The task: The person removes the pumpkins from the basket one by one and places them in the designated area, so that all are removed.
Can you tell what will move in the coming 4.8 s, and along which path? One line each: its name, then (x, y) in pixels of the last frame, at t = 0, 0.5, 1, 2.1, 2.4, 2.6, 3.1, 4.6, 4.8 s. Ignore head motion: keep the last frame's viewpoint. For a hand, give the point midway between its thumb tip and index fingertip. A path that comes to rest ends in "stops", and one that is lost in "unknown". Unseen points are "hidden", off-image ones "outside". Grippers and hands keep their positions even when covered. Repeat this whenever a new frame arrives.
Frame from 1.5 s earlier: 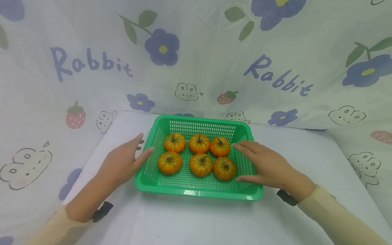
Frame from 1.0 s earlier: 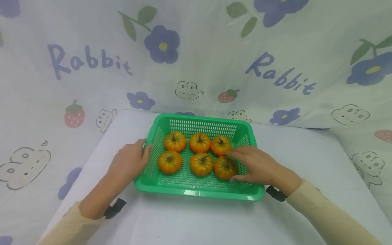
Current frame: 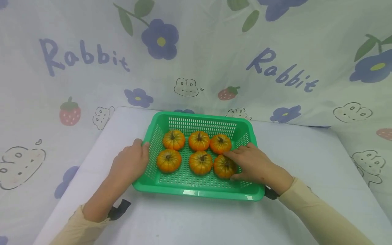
small orange pumpkin: (225, 167) (224, 166) (225, 166) (224, 161) (227, 158) (230, 156) (244, 149) (268, 142) (264, 144)
right hand: (225, 169) (225, 169) (225, 169) (226, 162) (229, 159) (232, 157) (246, 152) (271, 144) (267, 146)

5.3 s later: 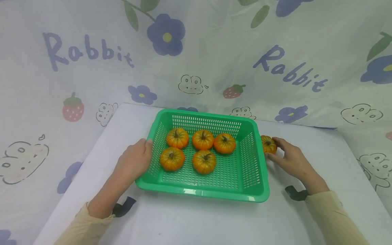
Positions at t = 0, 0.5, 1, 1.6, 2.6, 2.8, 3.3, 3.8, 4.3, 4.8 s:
small orange pumpkin: (268, 146) (266, 148) (266, 148) (265, 154) (265, 154) (265, 154) (265, 154) hidden hidden hidden
right hand: (268, 147) (266, 150) (266, 149) (269, 139) (232, 132) (228, 133) (223, 138) (222, 142) (220, 145) (220, 145)

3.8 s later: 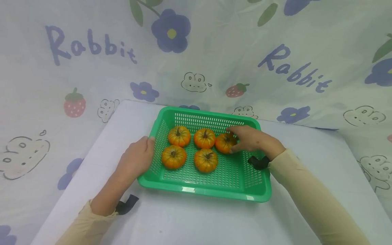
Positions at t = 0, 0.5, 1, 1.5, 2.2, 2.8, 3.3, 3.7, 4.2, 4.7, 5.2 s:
small orange pumpkin: (226, 143) (225, 144) (225, 144) (225, 144) (224, 142) (223, 142) (223, 141) (224, 137) (233, 137) (251, 137) (270, 137)
right hand: (224, 141) (222, 144) (223, 144) (223, 144) (221, 143) (221, 141) (221, 140) (223, 135) (232, 136) (252, 137) (274, 138)

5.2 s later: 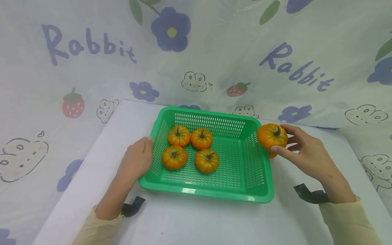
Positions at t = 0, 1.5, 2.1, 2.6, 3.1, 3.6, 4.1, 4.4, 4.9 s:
small orange pumpkin: (272, 137) (292, 146) (289, 148) (287, 149) stops
right hand: (276, 138) (296, 147) (293, 149) (290, 150) (290, 151) (291, 149) (289, 140) (280, 137) (246, 131)

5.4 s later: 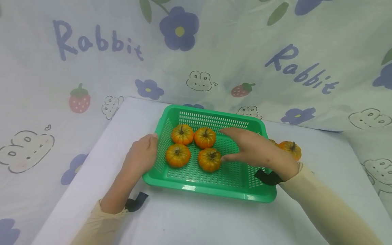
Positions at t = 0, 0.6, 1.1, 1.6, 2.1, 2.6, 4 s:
right hand: (219, 146) (210, 158) (210, 159) (210, 159) (210, 159) (209, 160) (211, 164)

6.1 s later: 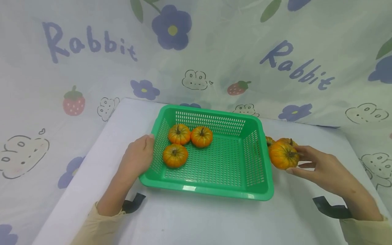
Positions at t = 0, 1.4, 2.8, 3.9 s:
small orange pumpkin: (284, 154) (277, 168) (276, 168) hidden
right hand: (289, 161) (276, 170) (278, 160) (228, 139)

